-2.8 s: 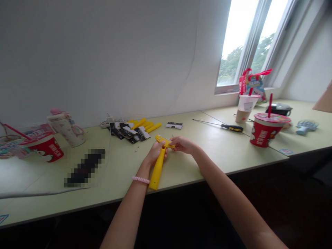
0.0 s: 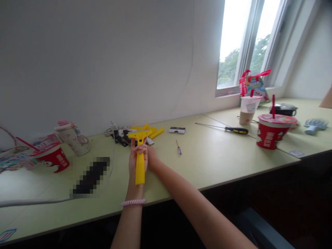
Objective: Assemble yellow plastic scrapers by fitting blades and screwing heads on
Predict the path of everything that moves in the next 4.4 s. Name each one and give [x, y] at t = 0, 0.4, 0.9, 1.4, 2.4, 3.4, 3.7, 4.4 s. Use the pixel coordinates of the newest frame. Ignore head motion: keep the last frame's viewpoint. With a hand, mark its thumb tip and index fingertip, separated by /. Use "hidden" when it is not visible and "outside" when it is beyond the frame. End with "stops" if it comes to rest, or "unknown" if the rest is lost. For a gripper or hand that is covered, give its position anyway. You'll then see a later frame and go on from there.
yellow plastic scraper: [140, 156] [147, 153] [150, 154] [154, 158] stops
small screwdriver with clear and red handle: [178, 148] [178, 148] [178, 148] hidden hidden [180, 140] [178, 137] [176, 139]
left hand: [140, 146]/[135, 136] [148, 142]/[145, 134] [153, 145]/[151, 136] [160, 149]/[160, 138] [161, 150]/[160, 138] [156, 148]/[152, 140] [157, 149]/[153, 141] [158, 149]/[155, 140]
right hand: [142, 150]/[138, 151] [156, 157]/[155, 157] [164, 157]/[162, 158] [171, 144]/[170, 145] [170, 144]/[171, 145] [180, 142]/[181, 143] [181, 132]/[181, 134] [178, 134]/[178, 136]

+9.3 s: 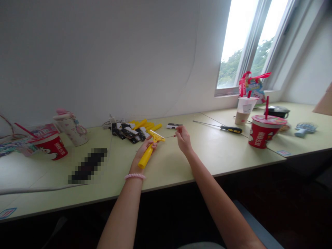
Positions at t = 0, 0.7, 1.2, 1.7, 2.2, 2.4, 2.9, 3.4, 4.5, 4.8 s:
right hand: [178, 131]/[176, 129] [177, 130]/[176, 133] [179, 130]/[176, 132] [179, 129]/[177, 130] [177, 130]/[173, 128] [178, 129]/[176, 128] [178, 132]/[177, 135] [177, 133]/[177, 137] [178, 131]/[176, 132] [177, 134]/[174, 135]

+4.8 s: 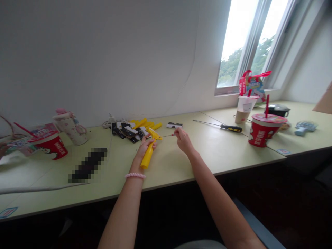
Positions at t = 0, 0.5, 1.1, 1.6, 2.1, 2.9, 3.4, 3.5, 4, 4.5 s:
yellow plastic scraper: [149, 150] [150, 152] [154, 154] [151, 152] [154, 152] [156, 154] [154, 155] stops
small screwdriver with clear and red handle: [171, 135] [171, 139] [173, 140] [177, 136] [183, 130] [179, 132] [174, 134] [174, 133] [172, 135] [172, 132]
left hand: [155, 140]/[150, 134] [157, 141]/[152, 134] [162, 142]/[159, 136] [159, 140]/[155, 131] [162, 141]/[160, 132] [164, 142]/[162, 140] [163, 144]/[162, 141] [162, 144]/[162, 141] [160, 143]/[158, 140] unknown
right hand: [177, 133]/[174, 134] [174, 138]/[174, 143] [177, 140]/[176, 142] [174, 134]/[175, 137] [170, 136]/[176, 138] [168, 137]/[174, 139] [166, 139]/[171, 140] [166, 138]/[170, 140] [171, 135]/[174, 135] [177, 129]/[176, 130]

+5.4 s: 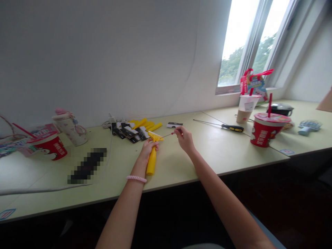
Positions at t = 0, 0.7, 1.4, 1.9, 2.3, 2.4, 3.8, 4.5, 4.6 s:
small screwdriver with clear and red handle: [172, 133] [172, 134] [173, 134] [171, 135] [171, 135] [171, 137] [172, 136] [173, 142] [173, 142]
right hand: [175, 130]/[175, 131] [175, 130]/[175, 132] [177, 130]/[176, 132] [177, 132]/[175, 134] [176, 133]/[173, 134] [176, 133]/[174, 135] [177, 135]/[174, 132] [178, 143]/[174, 141] [176, 143]/[175, 142]

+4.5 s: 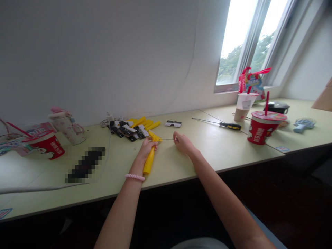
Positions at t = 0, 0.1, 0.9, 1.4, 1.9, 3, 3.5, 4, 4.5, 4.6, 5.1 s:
left hand: [159, 142]/[153, 139] [160, 143]/[153, 139] [161, 144]/[155, 140] [162, 145]/[157, 140] stops
right hand: [176, 141]/[173, 139] [175, 141]/[173, 140] [173, 131]/[175, 136] [176, 127]/[174, 135] [176, 131]/[176, 133] [174, 133]/[175, 137] [175, 133]/[176, 134] [177, 132]/[176, 133] stops

